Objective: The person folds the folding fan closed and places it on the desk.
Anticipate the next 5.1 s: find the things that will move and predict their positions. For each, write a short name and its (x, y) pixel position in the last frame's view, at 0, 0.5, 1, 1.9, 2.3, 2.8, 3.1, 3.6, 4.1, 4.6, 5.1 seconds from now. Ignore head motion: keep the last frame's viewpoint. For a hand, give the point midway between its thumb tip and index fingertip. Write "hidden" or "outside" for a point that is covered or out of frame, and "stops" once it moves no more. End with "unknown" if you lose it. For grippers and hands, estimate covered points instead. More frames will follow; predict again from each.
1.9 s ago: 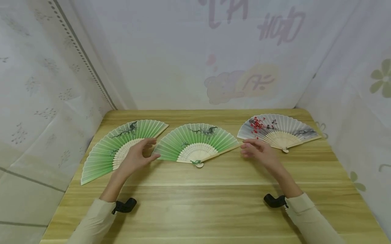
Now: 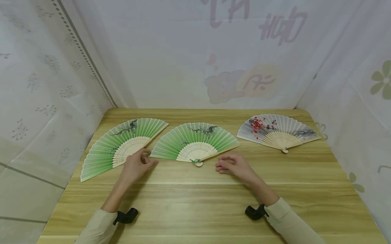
green folding fan with tassel: (197, 142) (197, 142) (197, 142) (197, 142) (197, 142) (197, 141) (197, 140) (196, 141) (197, 138) (201, 133) (208, 125)
left hand: (149, 157) (149, 156) (149, 156) (149, 156) (149, 155) (149, 155) (149, 155) (149, 155) (150, 156) (152, 151) (157, 139)
right hand: (215, 162) (212, 162) (210, 160) (210, 158) (208, 158) (206, 157) (205, 156) (205, 155) (206, 153) (212, 149) (218, 142)

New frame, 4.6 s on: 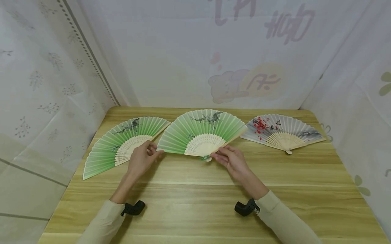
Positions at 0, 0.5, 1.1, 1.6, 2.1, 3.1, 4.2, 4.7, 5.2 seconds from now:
green folding fan with tassel: (204, 133) (211, 125) (216, 120) (217, 121) (216, 118) (211, 119) (212, 119) (211, 121) (210, 124)
left hand: (154, 151) (159, 138) (164, 131) (163, 132) (162, 130) (164, 123) (172, 113) (174, 111) (177, 112)
right hand: (214, 149) (221, 143) (226, 138) (228, 141) (228, 139) (220, 136) (219, 135) (217, 138) (216, 140)

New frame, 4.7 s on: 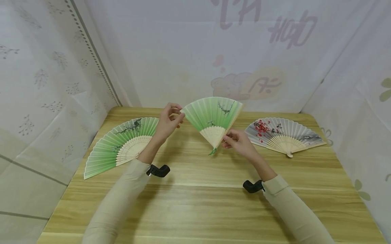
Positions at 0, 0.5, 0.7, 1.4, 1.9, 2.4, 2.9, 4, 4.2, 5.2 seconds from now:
green folding fan with tassel: (213, 123) (212, 125) (212, 126) (213, 127) (212, 128) (212, 128) (212, 128) (212, 131) (211, 131) (210, 134)
left hand: (177, 112) (180, 113) (181, 112) (187, 110) (192, 110) (195, 109) (197, 109) (197, 111) (197, 112) (199, 116)
right hand: (218, 139) (218, 142) (217, 142) (216, 143) (213, 144) (212, 144) unknown

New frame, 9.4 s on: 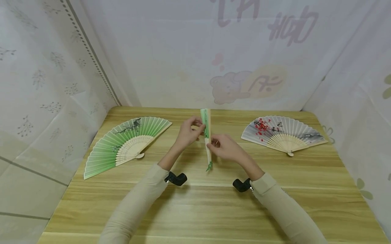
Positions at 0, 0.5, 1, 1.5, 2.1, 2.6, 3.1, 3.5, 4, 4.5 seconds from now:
left hand: (200, 125) (200, 124) (201, 126) (200, 127) (202, 127) (204, 138) stops
right hand: (203, 147) (206, 147) (206, 148) (206, 147) (206, 145) (208, 143) (210, 143) (209, 143) stops

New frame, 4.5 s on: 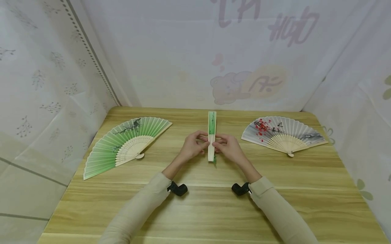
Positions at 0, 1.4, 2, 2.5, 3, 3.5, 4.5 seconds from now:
left hand: (204, 140) (205, 145) (205, 145) (204, 146) (203, 146) (199, 145) (165, 140)
right hand: (208, 140) (208, 146) (208, 146) (208, 147) (209, 147) (207, 145) (185, 139)

